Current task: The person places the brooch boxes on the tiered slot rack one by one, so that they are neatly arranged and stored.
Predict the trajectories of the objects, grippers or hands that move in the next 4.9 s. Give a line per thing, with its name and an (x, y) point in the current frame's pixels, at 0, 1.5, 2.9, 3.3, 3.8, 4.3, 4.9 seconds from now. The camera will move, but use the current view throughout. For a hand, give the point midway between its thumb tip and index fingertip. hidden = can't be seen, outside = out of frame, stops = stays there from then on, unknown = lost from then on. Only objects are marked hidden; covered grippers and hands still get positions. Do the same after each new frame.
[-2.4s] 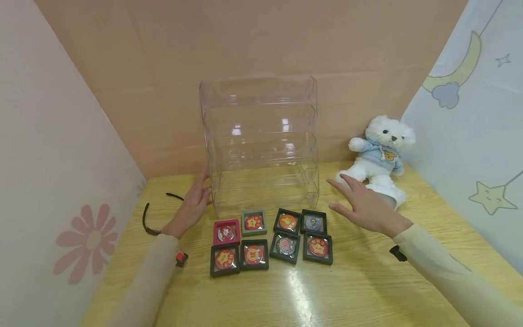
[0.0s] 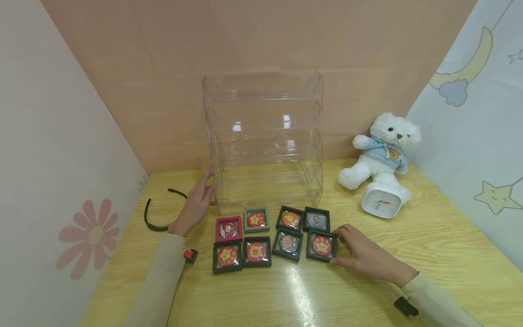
black brooch box with red star badge: (321, 246) (325, 253) (292, 193) (283, 184) (270, 172) (260, 164) (247, 157)
right hand: (335, 252) (341, 249) (309, 189) (299, 179) (285, 167) (274, 158) (260, 151)

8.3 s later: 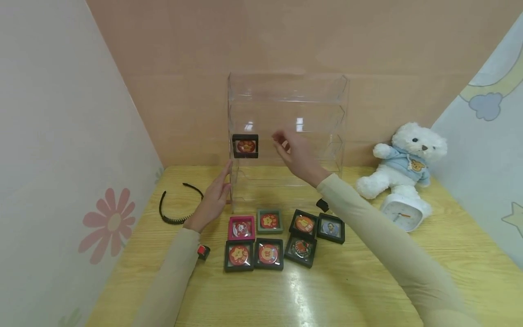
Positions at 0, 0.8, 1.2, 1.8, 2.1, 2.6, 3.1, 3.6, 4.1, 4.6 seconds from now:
right hand: (276, 140) (318, 175) (336, 201) (353, 226) (354, 232) (351, 232) (347, 231) (347, 233) (350, 233) (352, 234)

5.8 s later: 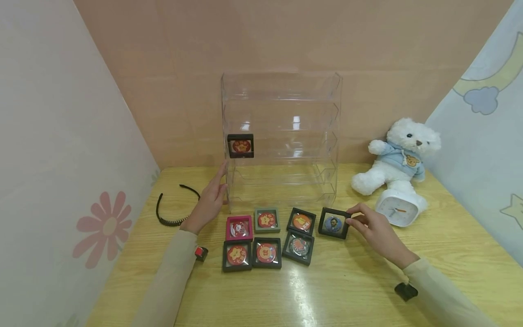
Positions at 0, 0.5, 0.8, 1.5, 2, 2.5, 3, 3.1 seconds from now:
black brooch box with blue badge: (333, 223) (329, 215) (323, 211) (305, 194) (294, 181) (285, 168) (278, 157) (277, 155)
right hand: (353, 220) (348, 212) (343, 207) (324, 190) (312, 176) (302, 161) (294, 149) (293, 147)

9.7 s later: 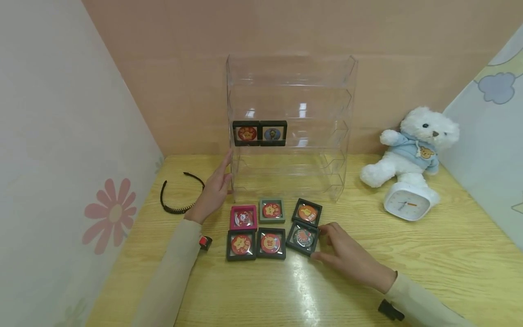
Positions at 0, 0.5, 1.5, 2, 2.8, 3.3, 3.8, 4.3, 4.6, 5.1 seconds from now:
black brooch box with green and orange badge: (302, 238) (305, 240) (307, 245) (307, 248) (313, 208) (312, 180) (309, 158) (305, 142) (305, 134) (303, 127)
right hand: (319, 245) (322, 246) (326, 250) (326, 245) (335, 207) (335, 177) (331, 153) (327, 134) (325, 125) (321, 119)

